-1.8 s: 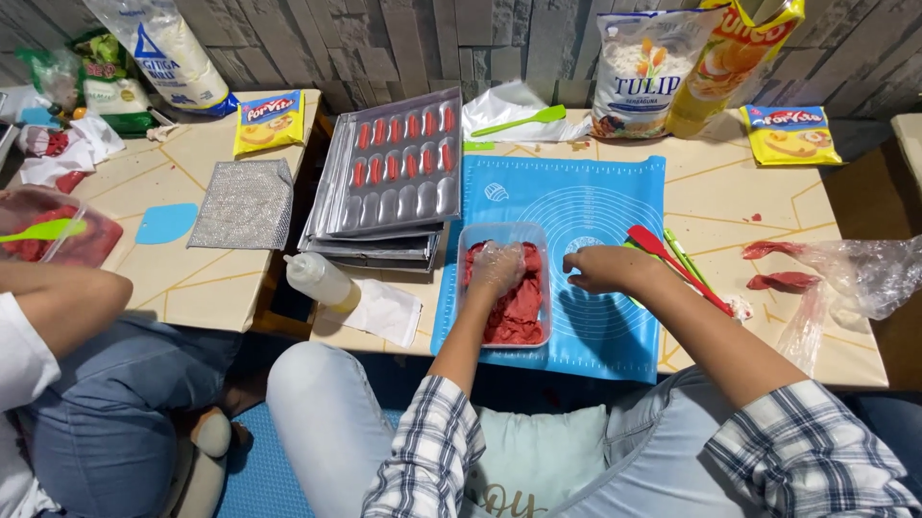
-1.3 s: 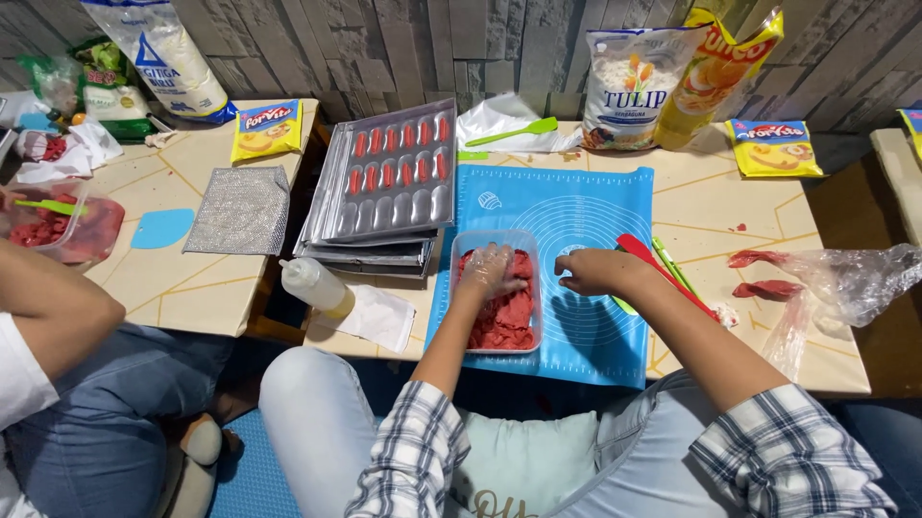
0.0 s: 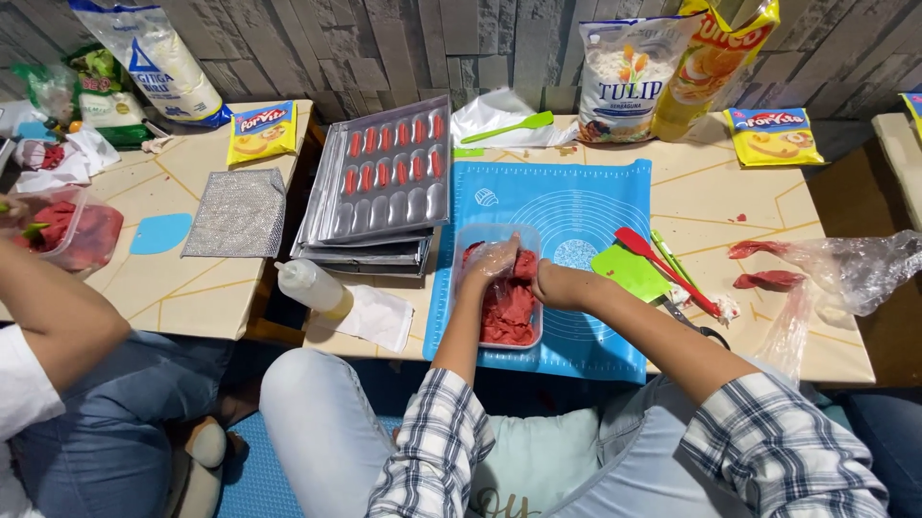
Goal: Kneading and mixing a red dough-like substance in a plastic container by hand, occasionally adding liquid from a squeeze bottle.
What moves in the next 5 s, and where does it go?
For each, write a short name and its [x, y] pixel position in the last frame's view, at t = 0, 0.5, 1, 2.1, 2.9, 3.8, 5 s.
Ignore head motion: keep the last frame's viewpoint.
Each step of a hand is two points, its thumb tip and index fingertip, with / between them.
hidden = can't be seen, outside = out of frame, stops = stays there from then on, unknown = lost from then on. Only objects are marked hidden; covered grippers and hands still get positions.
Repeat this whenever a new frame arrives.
clear plastic container: [498, 288] [502, 291] [498, 305] stops
red dough: [504, 299] [506, 302] [500, 319] [499, 328] stops
left hand: [520, 236]/[511, 256] [520, 241]/[514, 252] [505, 279]/[508, 269] [521, 314]/[504, 283] [503, 303]/[505, 299] [521, 326]/[509, 284] [517, 293]/[511, 278]

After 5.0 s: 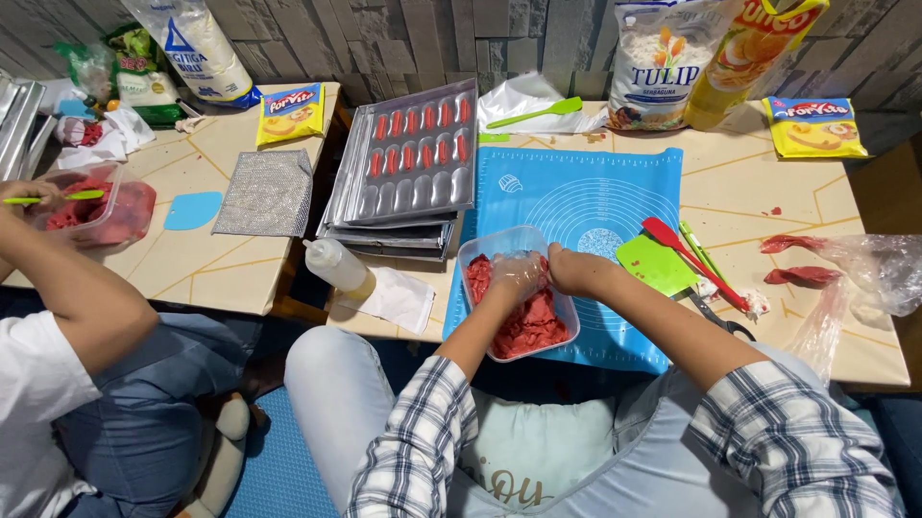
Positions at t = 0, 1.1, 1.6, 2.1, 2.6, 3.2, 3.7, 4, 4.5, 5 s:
clear plastic container: [519, 294] [518, 295] [516, 295] [519, 296] [533, 269] [544, 255] stops
red dough: [523, 309] [524, 309] [522, 308] [524, 309] [535, 285] [545, 273] stops
left hand: [537, 277]/[531, 262] [509, 329]/[506, 263] [494, 295]/[505, 271] [504, 272]/[502, 269] [523, 239]/[522, 241] [545, 273]/[558, 226] [539, 274]/[549, 229] [547, 263]/[550, 238] [542, 262]/[551, 244] [530, 288]/[552, 226]
right hand: [549, 266]/[561, 262] [550, 266]/[560, 266] [548, 267]/[559, 265] [549, 266]/[560, 264] [565, 248]/[585, 246] [577, 236]/[594, 241] stops

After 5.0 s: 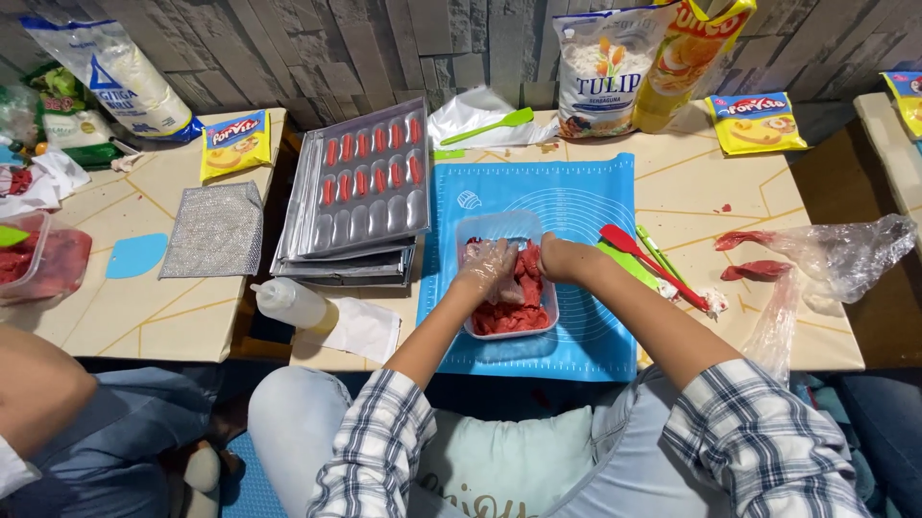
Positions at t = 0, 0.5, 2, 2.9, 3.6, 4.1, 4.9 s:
left hand: [498, 310]/[514, 245] [536, 296]/[528, 255] [537, 258]/[532, 247] [523, 279]/[521, 252] [533, 260]/[530, 261] [534, 278]/[532, 272] [520, 279]/[529, 270]

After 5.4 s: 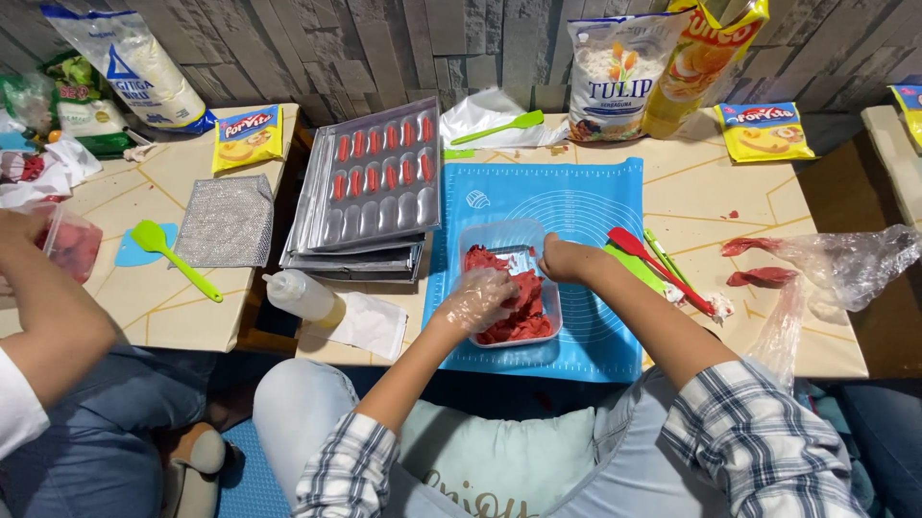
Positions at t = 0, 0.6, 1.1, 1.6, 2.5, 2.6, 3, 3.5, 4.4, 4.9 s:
left hand: [507, 316]/[510, 293] [511, 279]/[509, 257] [546, 300]/[530, 277] [535, 284]/[530, 285] [508, 321]/[503, 271] [502, 317]/[499, 279] [506, 305]/[509, 268] [514, 284]/[508, 266] [485, 300]/[513, 243] [480, 284]/[494, 270]

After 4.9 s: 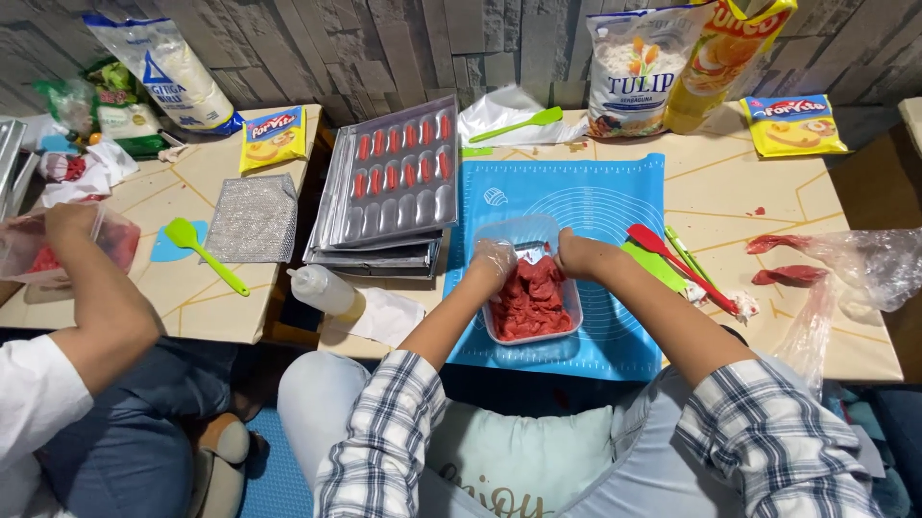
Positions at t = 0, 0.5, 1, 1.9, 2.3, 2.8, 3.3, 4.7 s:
red dough: [530, 299] [527, 299] [526, 298] [526, 295] [526, 295] [518, 291] stops
left hand: [491, 280]/[505, 266] [500, 271]/[502, 255] [496, 271]/[520, 247] [517, 297]/[529, 259] [515, 274]/[533, 259] [501, 278]/[526, 254] [514, 328]/[534, 263] [512, 297]/[541, 258]

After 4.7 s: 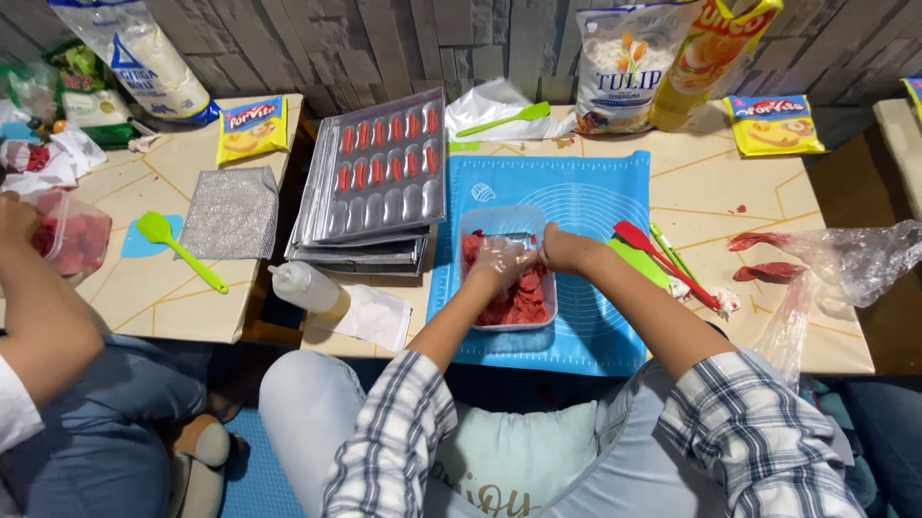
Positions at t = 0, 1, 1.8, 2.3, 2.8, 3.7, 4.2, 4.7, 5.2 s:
left hand: [504, 295]/[533, 256] [539, 293]/[534, 247] [527, 293]/[532, 255] [518, 280]/[523, 259] [509, 235]/[496, 254] [490, 312]/[512, 280] [487, 292]/[504, 262] [466, 264]/[483, 242] [472, 256]/[486, 234]

